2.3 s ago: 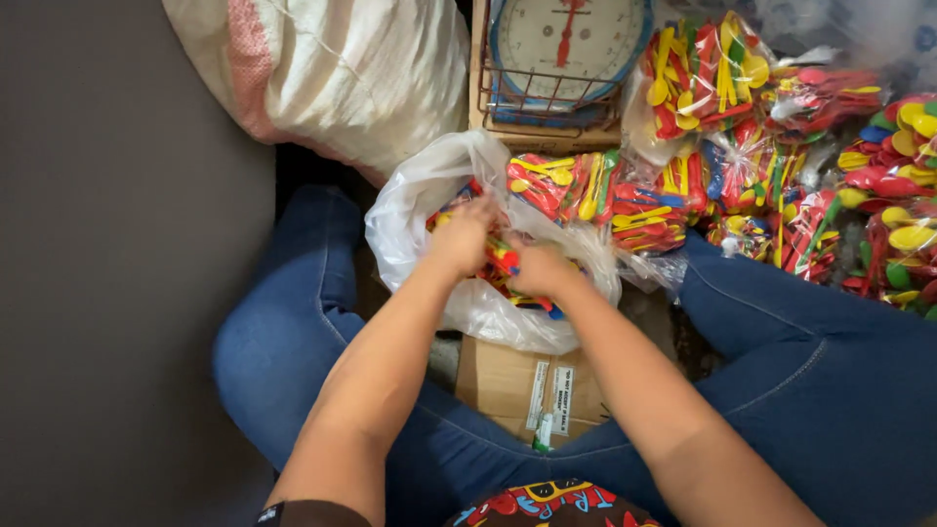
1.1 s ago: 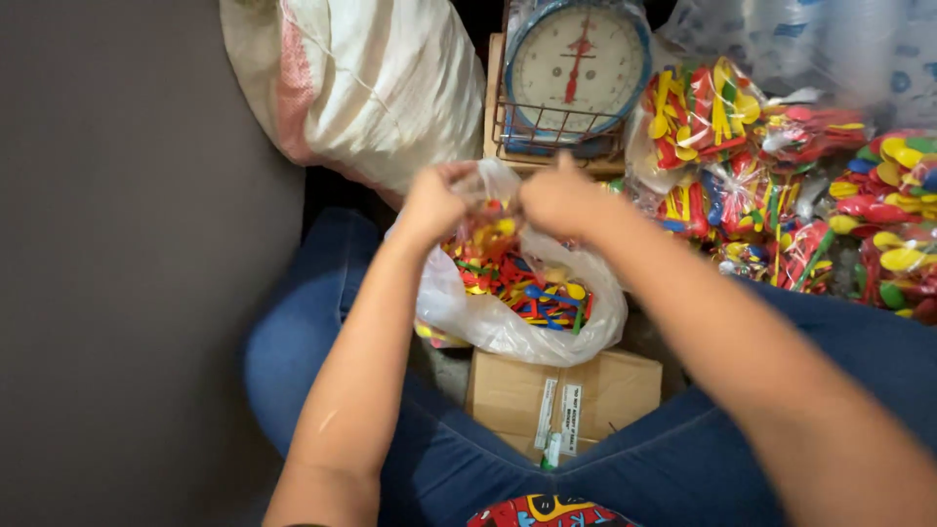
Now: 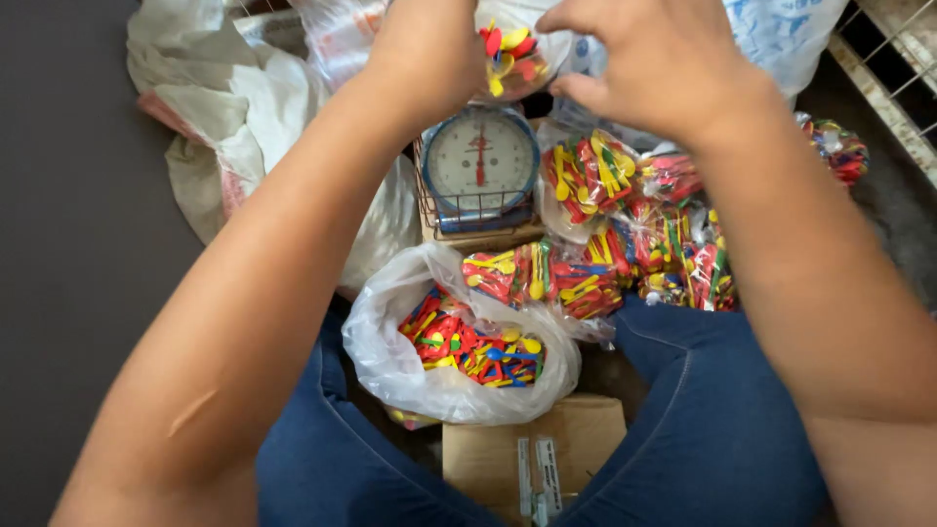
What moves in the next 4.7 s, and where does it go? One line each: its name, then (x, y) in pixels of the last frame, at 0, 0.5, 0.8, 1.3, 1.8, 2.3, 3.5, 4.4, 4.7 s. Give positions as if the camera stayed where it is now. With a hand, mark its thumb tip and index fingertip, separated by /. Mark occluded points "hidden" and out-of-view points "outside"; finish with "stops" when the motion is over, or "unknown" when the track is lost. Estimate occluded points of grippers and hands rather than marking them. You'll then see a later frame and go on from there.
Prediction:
clear bag of colorful spoons: (511, 59) (504, 57) (499, 121) (488, 242) (532, 289) (558, 304) (532, 265) (500, 301) (567, 340)
left hand: (489, 47)/(474, 17) (481, 106)/(485, 37) unknown

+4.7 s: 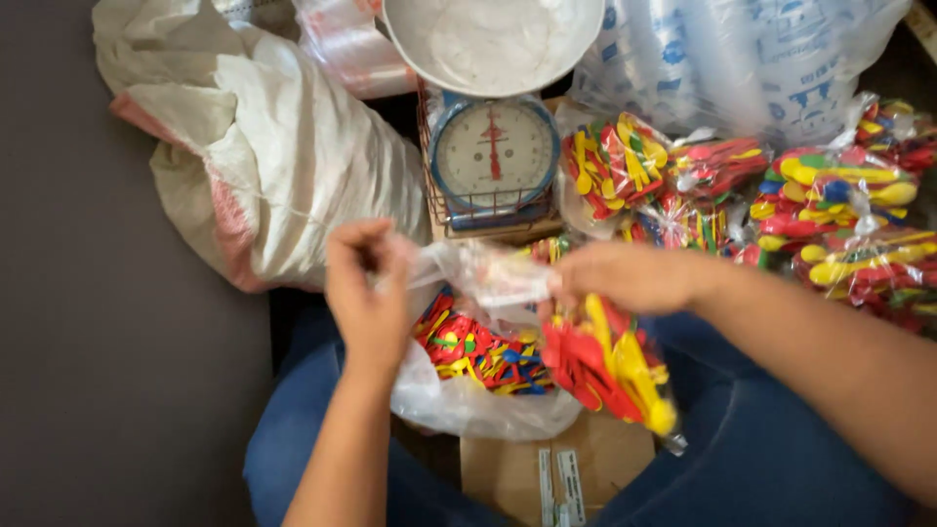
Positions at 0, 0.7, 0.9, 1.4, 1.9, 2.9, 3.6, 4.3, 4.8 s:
clear bag of colorful spoons: (603, 356) (599, 278) (547, 217) (538, 346) (624, 339) (631, 378) (575, 280) (534, 270) (583, 292)
left hand: (406, 249)/(388, 227) (529, 274)/(506, 296) (571, 305)/(560, 316) (632, 434)/(686, 416) (543, 289)/(549, 251) (553, 300)/(549, 273) (510, 216)/(493, 181) (520, 250)/(511, 204) (552, 268)/(538, 253)
right hand: (558, 287)/(554, 315) (579, 241)/(581, 237) (533, 189)/(521, 177) (563, 217)/(562, 231) (565, 311)/(576, 292) (577, 309)/(555, 301) (533, 220)/(516, 202) (528, 248)/(520, 252) (560, 238)/(544, 245)

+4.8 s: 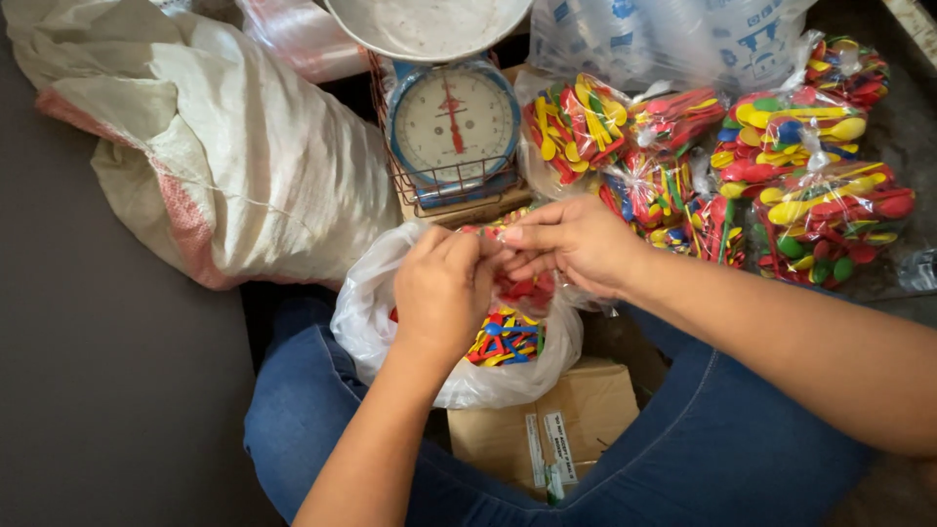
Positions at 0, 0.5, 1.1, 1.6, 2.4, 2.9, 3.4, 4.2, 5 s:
clear bag of colorful spoons: (520, 285) (514, 281) (563, 196) outside (851, 132) (851, 132) (851, 132) hidden hidden
small clear plastic bag: hidden hidden hidden hidden hidden hidden hidden (490, 206) (445, 241)
left hand: (508, 262)/(492, 248) (485, 240)/(471, 238) (531, 271)/(476, 202) (484, 262)/(468, 236) (446, 263)/(432, 244) (450, 286)/(435, 266) (433, 286)/(418, 268) (402, 259)/(415, 202) (422, 224)/(428, 235)
right hand: (516, 230)/(503, 238) (497, 238)/(496, 258) (626, 115)/(608, 123) outside (582, 301)/(572, 270) (591, 290)/(545, 270) (560, 288)/(558, 278) (517, 165)/(481, 137) (491, 211)/(481, 193)

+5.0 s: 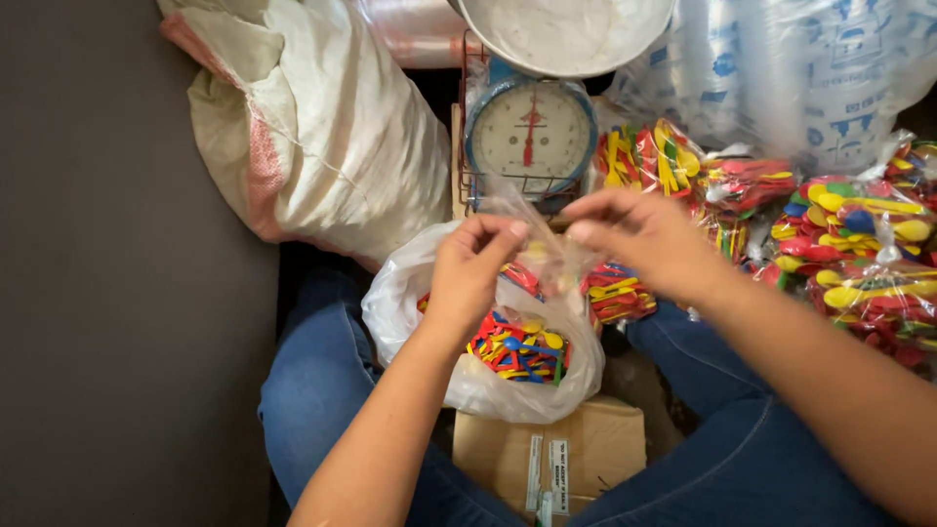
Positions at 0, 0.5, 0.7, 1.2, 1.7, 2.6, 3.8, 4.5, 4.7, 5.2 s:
small clear plastic bag: (530, 249) (548, 247) (474, 219) (404, 209) (420, 236) (420, 225) (459, 286) (468, 290) (470, 290) (461, 285)
handful of colorful plastic spoons: hidden hidden hidden hidden hidden hidden (494, 311) (488, 317) (488, 326) (512, 319)
left hand: (516, 227)/(515, 238) (494, 258)/(495, 250) (434, 245)/(451, 216) (367, 244)/(363, 201) (386, 272)/(383, 225) (396, 240)/(381, 209) (457, 309)/(455, 274) (466, 324)/(448, 271) (471, 321)/(465, 267) (445, 303)/(448, 276)
right hand: (584, 231)/(575, 212) (610, 212)/(629, 208) (588, 194)/(601, 206) (483, 323)/(483, 304) (437, 334)/(428, 317) (457, 360)/(446, 342) (509, 338)/(500, 312) (488, 342)/(477, 287) (490, 349)/(474, 298) (517, 336)/(504, 311)

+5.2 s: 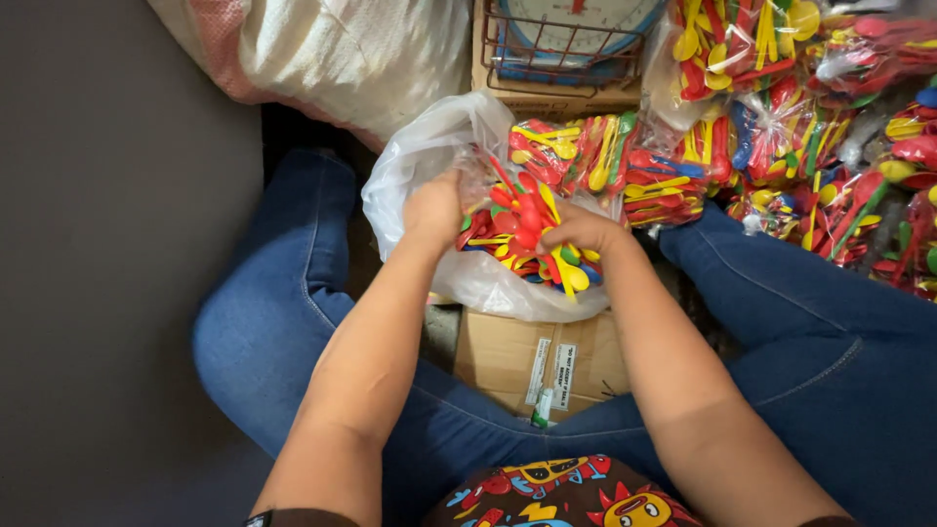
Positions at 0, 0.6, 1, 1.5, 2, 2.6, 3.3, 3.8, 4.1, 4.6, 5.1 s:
small clear plastic bag: (477, 183) (488, 200) (498, 195) (496, 205) (507, 211) (482, 208) (506, 223) (494, 231) (486, 221) (496, 222) (497, 225)
handful of colorful plastic spoons: (536, 230) (519, 248) (536, 240) (507, 249) (538, 253) (531, 246) (522, 267) (506, 256) (503, 231) hidden hidden
left hand: (457, 204)/(463, 170) (471, 222)/(496, 169) (482, 231)/(516, 177) (482, 227)/(510, 188) (490, 227)/(520, 189) (466, 233)/(499, 179) (498, 261)/(512, 196) (485, 256)/(502, 208) (473, 248)/(477, 189) (498, 241)/(480, 189) (482, 231)/(484, 190)
right hand: (540, 252)/(526, 219) (526, 267)/(501, 247) (530, 250)/(506, 225) (492, 256)/(498, 219) (525, 239)/(512, 234) (521, 235)/(508, 240) (506, 260)/(501, 258) (499, 228)/(486, 229) (504, 212)/(497, 220) (528, 261)/(531, 255) (548, 258)/(542, 233)

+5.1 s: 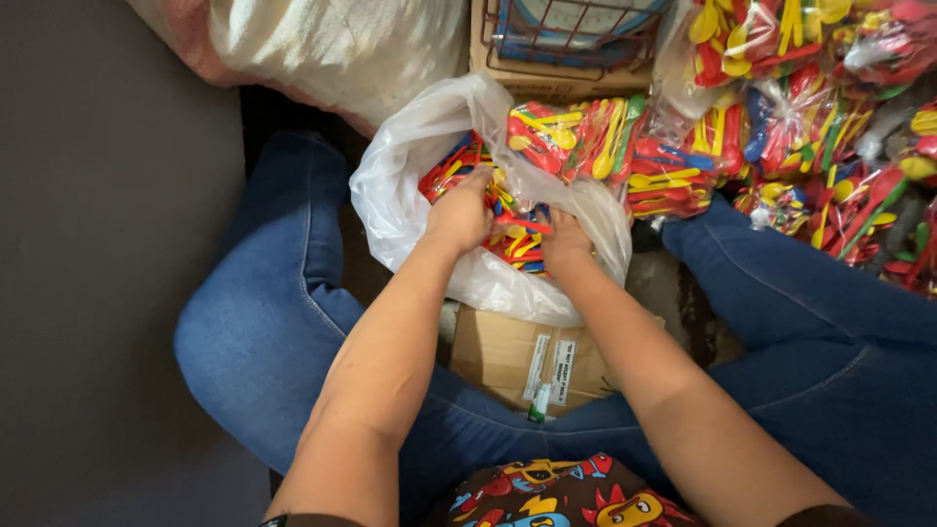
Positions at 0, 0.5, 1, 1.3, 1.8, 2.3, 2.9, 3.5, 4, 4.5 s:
small clear plastic bag: (501, 205) (489, 188) (486, 193) (486, 192) (487, 191) (488, 193) (505, 196) (504, 204) (509, 215) (500, 202)
handful of colorful plastic spoons: hidden hidden hidden hidden (517, 252) (524, 225) (512, 214) (510, 220) (537, 249) (505, 211)
left hand: (485, 212)/(488, 167) (473, 200)/(463, 156) (468, 198)/(471, 158) (467, 199)/(470, 158) (464, 193)/(474, 158) (468, 210)/(462, 162) (493, 203)/(505, 160) (492, 191)/(498, 167) (500, 217)/(520, 184) (485, 210)/(482, 154)
right hand: (550, 240)/(544, 213) (510, 241)/(508, 223) (535, 276)/(523, 242) (540, 270)/(530, 249) (535, 268)/(531, 248) (539, 260)/(526, 241) (509, 238)/(513, 200) (507, 250)/(517, 197) (520, 235)/(515, 213) (498, 148)/(484, 157)

